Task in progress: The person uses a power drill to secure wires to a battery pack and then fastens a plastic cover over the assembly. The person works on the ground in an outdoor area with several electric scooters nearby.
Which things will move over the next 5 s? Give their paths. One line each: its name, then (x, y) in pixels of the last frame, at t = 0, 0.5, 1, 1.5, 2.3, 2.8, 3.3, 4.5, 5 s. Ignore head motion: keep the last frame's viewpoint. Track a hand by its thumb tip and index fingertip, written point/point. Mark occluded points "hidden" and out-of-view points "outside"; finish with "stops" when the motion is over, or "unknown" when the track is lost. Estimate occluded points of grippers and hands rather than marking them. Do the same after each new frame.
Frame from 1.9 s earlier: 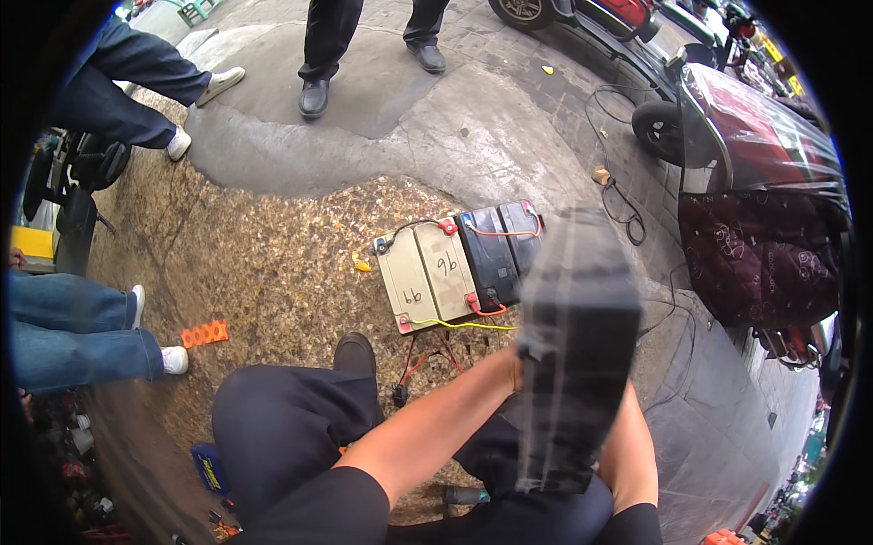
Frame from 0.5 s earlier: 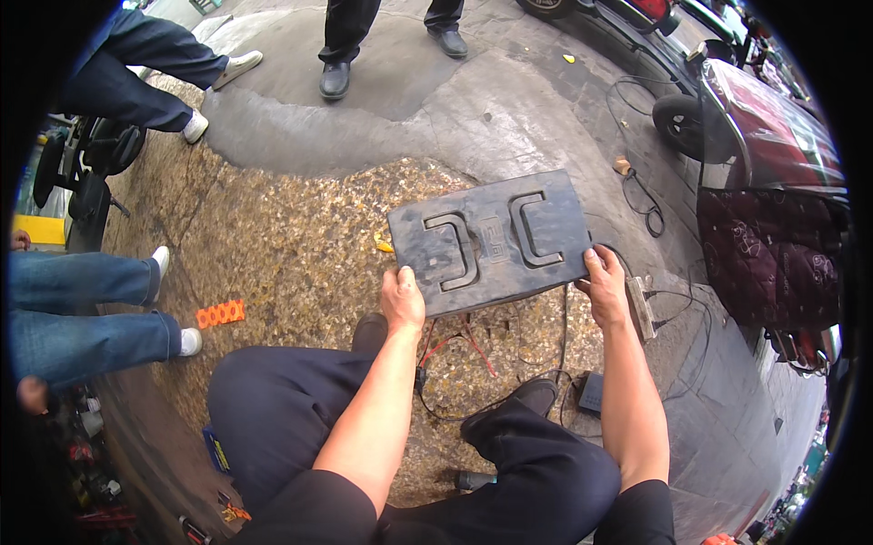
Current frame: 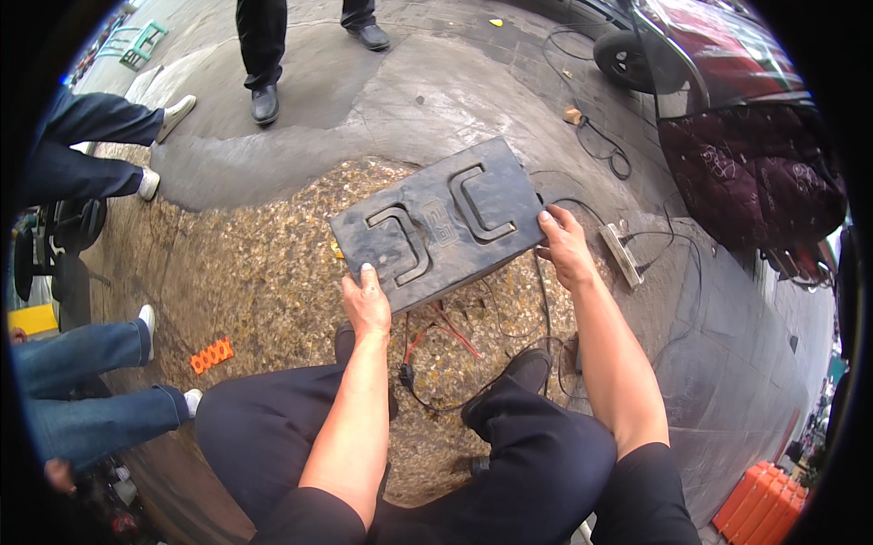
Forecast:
left hand: (364, 264)/(363, 271) (366, 263)/(356, 267) (353, 214)/(334, 224) (361, 218)/(350, 231) (318, 256)/(320, 263) (443, 308)/(429, 288) (449, 316)/(443, 309) (488, 327)/(489, 324) (518, 340)/(516, 339)
right hand: (538, 210)/(544, 207) (534, 216)/(539, 213) (507, 189)/(525, 172) (510, 190)/(528, 179) (559, 286)/(572, 270) (535, 443)/(538, 446) (499, 359)/(500, 359) (518, 350)/(519, 347) (550, 358)/(550, 350)

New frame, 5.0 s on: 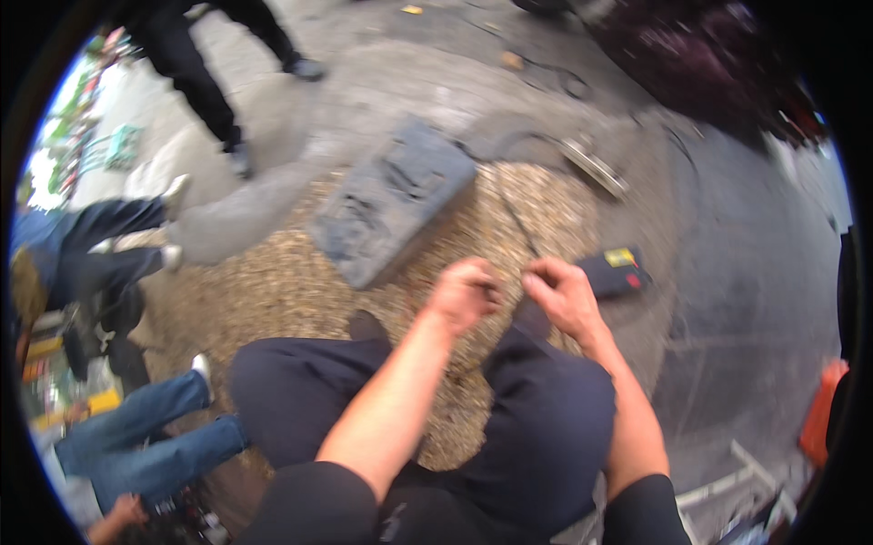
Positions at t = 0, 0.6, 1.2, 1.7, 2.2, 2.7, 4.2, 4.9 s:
teal and black cordless drill: hidden hidden hidden (702, 360) (250, 351) (329, 349) (325, 341) (304, 333)
left hand: (485, 278)/(483, 277) (452, 303)/(455, 295) (458, 307)/(455, 309) (451, 290)/(450, 298) (370, 270)/(374, 277) (332, 268)/(334, 270) (392, 286)/(394, 287) (390, 278)/(391, 287)
right hand: (526, 287)/(526, 279) (532, 407)/(531, 410) (578, 403)/(572, 404) (689, 380)/(694, 367) (484, 263)/(493, 228) (434, 337)/(436, 309) (404, 345)/(398, 312) (383, 339)/(378, 300)

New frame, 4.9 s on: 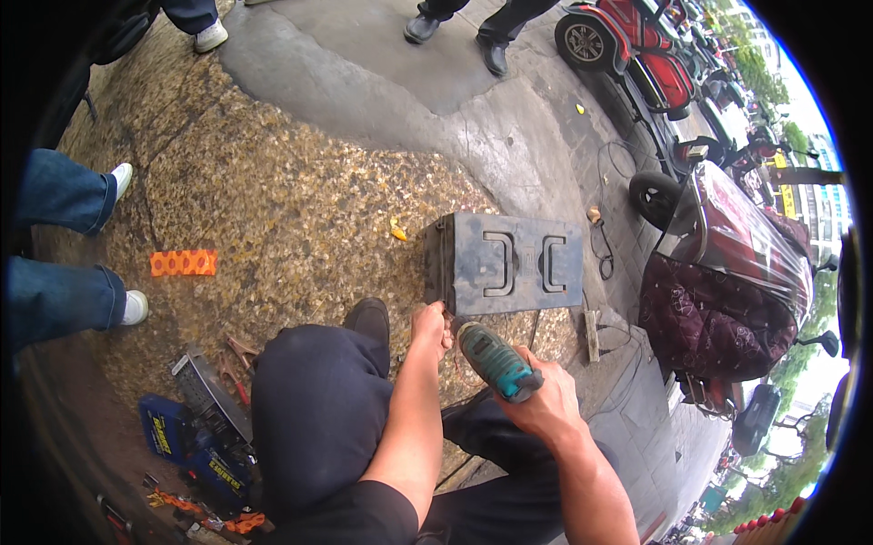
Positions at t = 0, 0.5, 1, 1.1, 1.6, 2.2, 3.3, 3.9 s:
teal and black cordless drill: (496, 362) (497, 330) (496, 328) stops
right hand: (499, 389)/(508, 354) (507, 360)/(513, 344) (503, 354)/(511, 342) (503, 349)/(511, 339) stops

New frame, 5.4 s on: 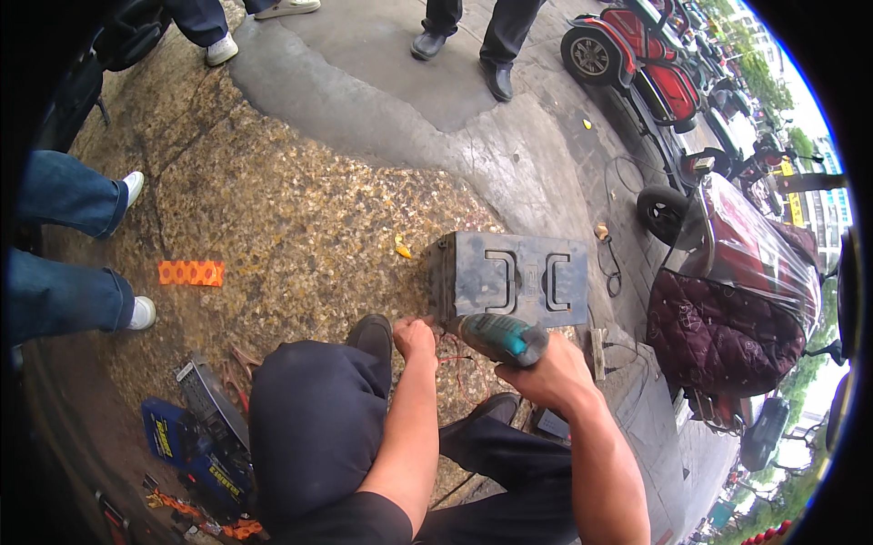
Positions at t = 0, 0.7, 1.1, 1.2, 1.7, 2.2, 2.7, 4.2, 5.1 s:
teal and black cordless drill: (501, 339) (535, 345) (535, 341) (536, 342) (527, 334) (498, 308) (489, 316) (501, 231) (499, 229)
left hand: (422, 321)/(423, 314) (416, 286)/(421, 284) (416, 283)/(425, 282) (416, 283)/(426, 282) (433, 266)/(441, 270) (432, 247)/(437, 253) (435, 244)/(441, 253) (433, 251)/(440, 249) (433, 252)/(440, 249)
right hand: (505, 368)/(514, 350) (517, 378)/(522, 343) (516, 376)/(522, 347) (517, 378)/(522, 348) (511, 367)/(525, 346) (498, 342)/(511, 317) (487, 345)/(500, 324) (507, 266)/(508, 245) (509, 264)/(511, 245)

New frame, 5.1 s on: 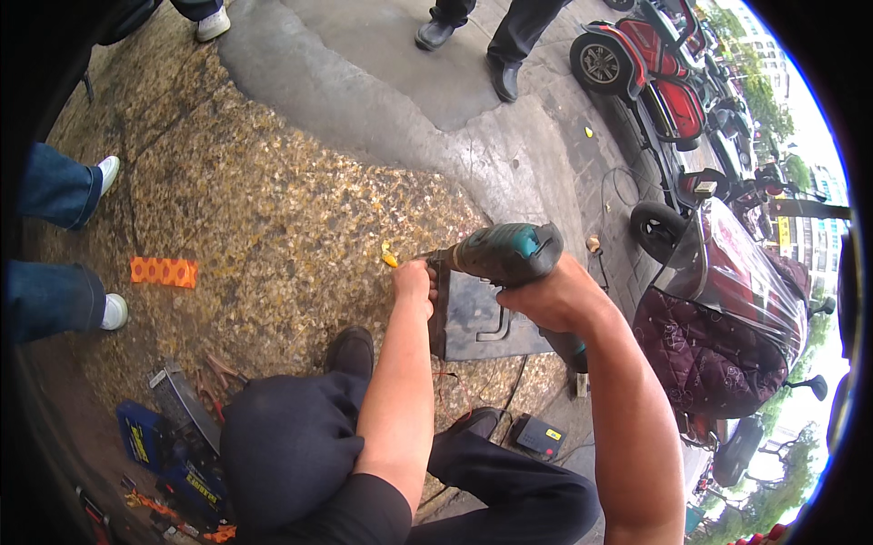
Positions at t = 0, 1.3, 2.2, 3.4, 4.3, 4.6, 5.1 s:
black plastic battery cover: (499, 305) (499, 305) (499, 305) (518, 297) (501, 316) (478, 313) (480, 312)
teal and black cordless drill: (502, 255) (498, 251) (500, 246) (572, 333) (516, 387) (498, 425) (594, 471)
left hand: (422, 261)/(429, 258) (420, 261)/(428, 259) (399, 269)/(403, 259) (530, 310)/(537, 297) (510, 329)/(517, 328) (480, 330)/(478, 317) (482, 373)/(482, 374)
right hand: (510, 296)/(512, 272) (507, 294)/(505, 261) (510, 295)/(514, 279) (564, 339)/(559, 322) (506, 385)/(499, 372) (491, 413)/(485, 404) (568, 491)/(569, 477)

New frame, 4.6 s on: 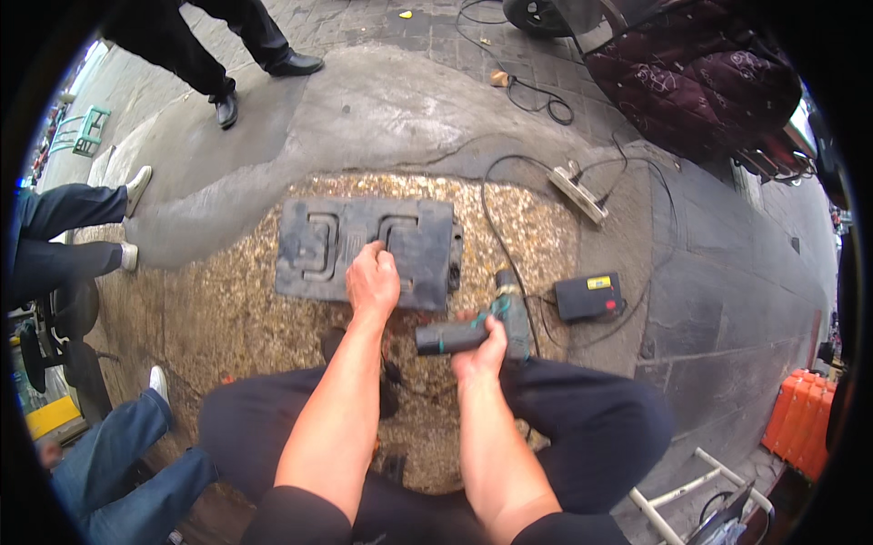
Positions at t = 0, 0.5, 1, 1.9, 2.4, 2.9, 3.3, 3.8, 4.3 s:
teal and black cordless drill: (510, 320) (587, 322) (569, 345) (528, 375) (520, 364) (514, 351) (502, 350) (478, 323) (486, 316)
small dark screw: hidden hidden (425, 296) (468, 311) (463, 306) (462, 302) hidden hidden hidden
left hand: (380, 261)/(381, 250) (415, 293)/(419, 293) (407, 285)/(418, 289) (460, 306)/(476, 300) (455, 302)/(470, 293) (455, 302)/(468, 294) (460, 300)/(470, 299) (463, 303)/(474, 302) (475, 294)/(481, 292)
right hand: (490, 314)/(480, 310) (561, 370)/(559, 348) (556, 391)/(556, 378) (533, 402)/(540, 372) (527, 392)/(531, 356) (524, 383)/(532, 351) (524, 380)/(526, 345) (503, 355)/(512, 330) (499, 344)/(514, 325)

